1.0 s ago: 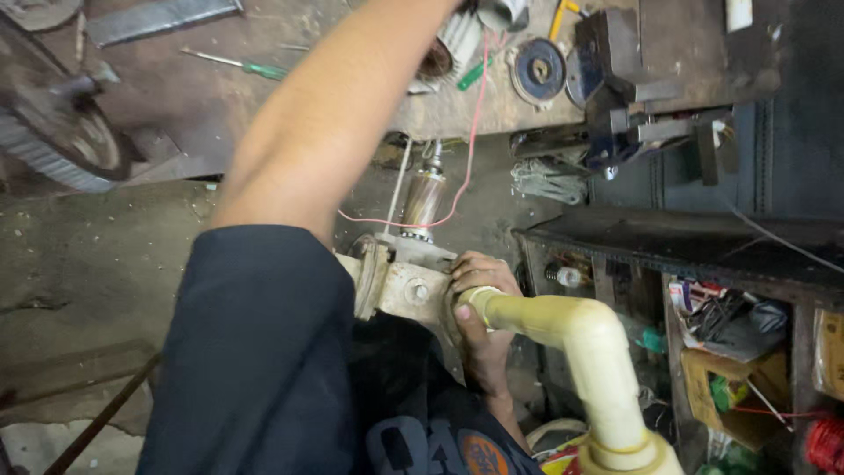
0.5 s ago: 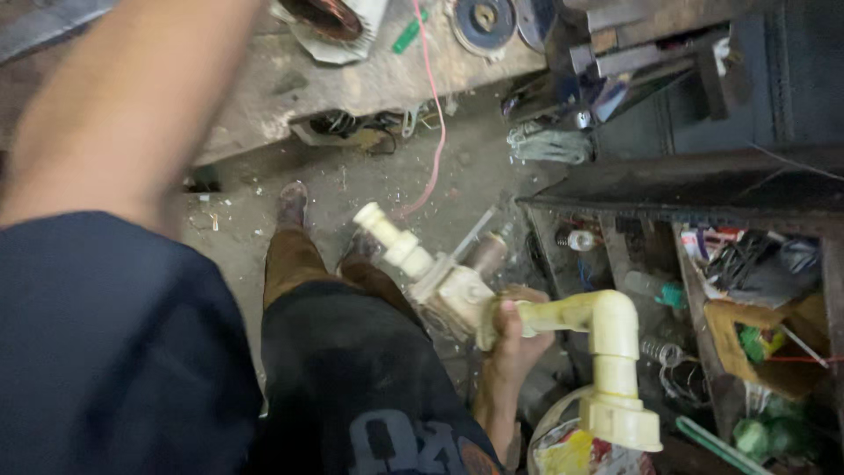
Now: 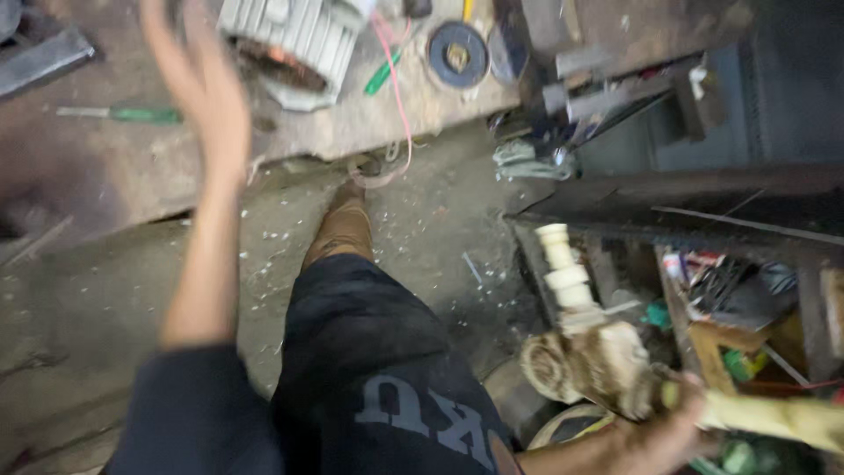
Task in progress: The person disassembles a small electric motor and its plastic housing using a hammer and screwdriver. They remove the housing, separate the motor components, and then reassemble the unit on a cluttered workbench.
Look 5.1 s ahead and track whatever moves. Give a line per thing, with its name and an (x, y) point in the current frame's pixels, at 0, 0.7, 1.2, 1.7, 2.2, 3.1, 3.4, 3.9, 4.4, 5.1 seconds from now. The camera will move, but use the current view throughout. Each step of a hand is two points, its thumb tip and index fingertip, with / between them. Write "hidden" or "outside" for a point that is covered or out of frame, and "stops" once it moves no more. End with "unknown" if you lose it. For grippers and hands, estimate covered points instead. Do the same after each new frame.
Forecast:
rusty pump head with cream plastic pipes: (617, 367) (794, 66) outside outside outside outside stops
finned grey motor housing with copper windings: (293, 40) (276, 46) (250, 62) (258, 46) (273, 31) (294, 3) outside (299, 11) outside (262, 128)
left hand: (199, 8)/outside (274, 123)/(265, 129) (259, 131)/(216, 160) (275, 132)/(242, 138) (294, 102)/(264, 102) (298, 6)/(272, 11) outside/(293, 2) (214, 38)/(183, 40) (225, 43)/(230, 39) (234, 264)/(153, 276)
right hand: (692, 384)/(709, 397) outside outside outside outside outside outside outside outside (260, 78)/(227, 86)

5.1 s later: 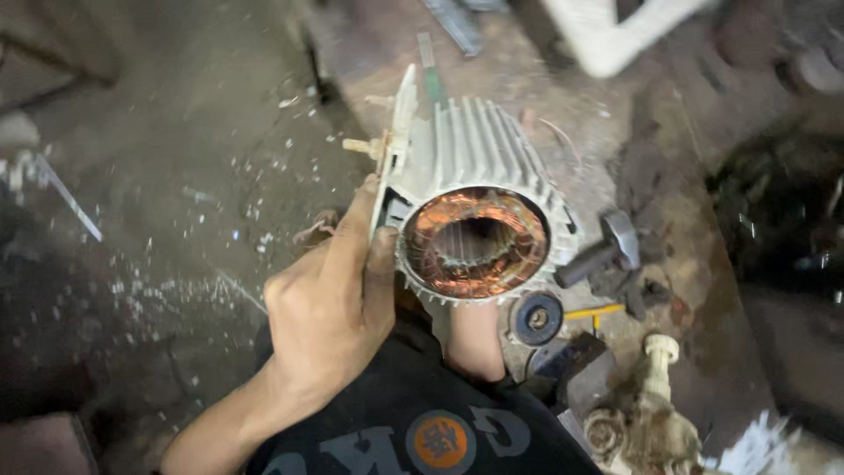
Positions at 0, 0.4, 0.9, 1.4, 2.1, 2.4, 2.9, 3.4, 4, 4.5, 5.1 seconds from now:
finned grey motor housing with copper windings: (475, 214) (277, 238) outside outside outside outside outside outside outside outside outside
left hand: (383, 234)/(368, 181) (117, 295)/(76, 263) outside outside outside outside outside outside outside outside outside
right hand: (498, 191)/(482, 163) (335, 200)/(309, 192) outside outside outside outside outside outside outside outside outside

